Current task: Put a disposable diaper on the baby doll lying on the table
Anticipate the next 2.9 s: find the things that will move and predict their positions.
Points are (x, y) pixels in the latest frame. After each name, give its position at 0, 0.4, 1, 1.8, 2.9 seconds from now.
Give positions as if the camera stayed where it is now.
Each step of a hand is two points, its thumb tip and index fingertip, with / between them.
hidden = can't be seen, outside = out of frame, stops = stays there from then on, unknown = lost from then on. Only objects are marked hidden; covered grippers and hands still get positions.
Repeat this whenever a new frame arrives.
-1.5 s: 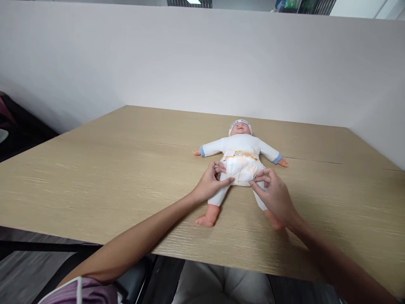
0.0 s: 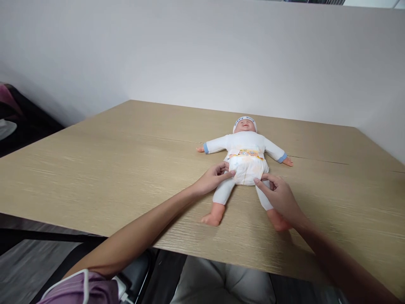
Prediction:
baby doll in white outfit: (246, 151) (246, 151) (246, 151) (246, 151) outside
white disposable diaper: (246, 168) (246, 168) (246, 168) (245, 168) outside
left hand: (237, 171)/(234, 174) (237, 170)/(233, 172) (230, 164)/(230, 156) (224, 153)/(223, 138) outside
right hand: (255, 178)/(257, 181) (255, 178)/(259, 181) (267, 168)/(268, 165) (270, 162)/(270, 146) outside/(309, 299)

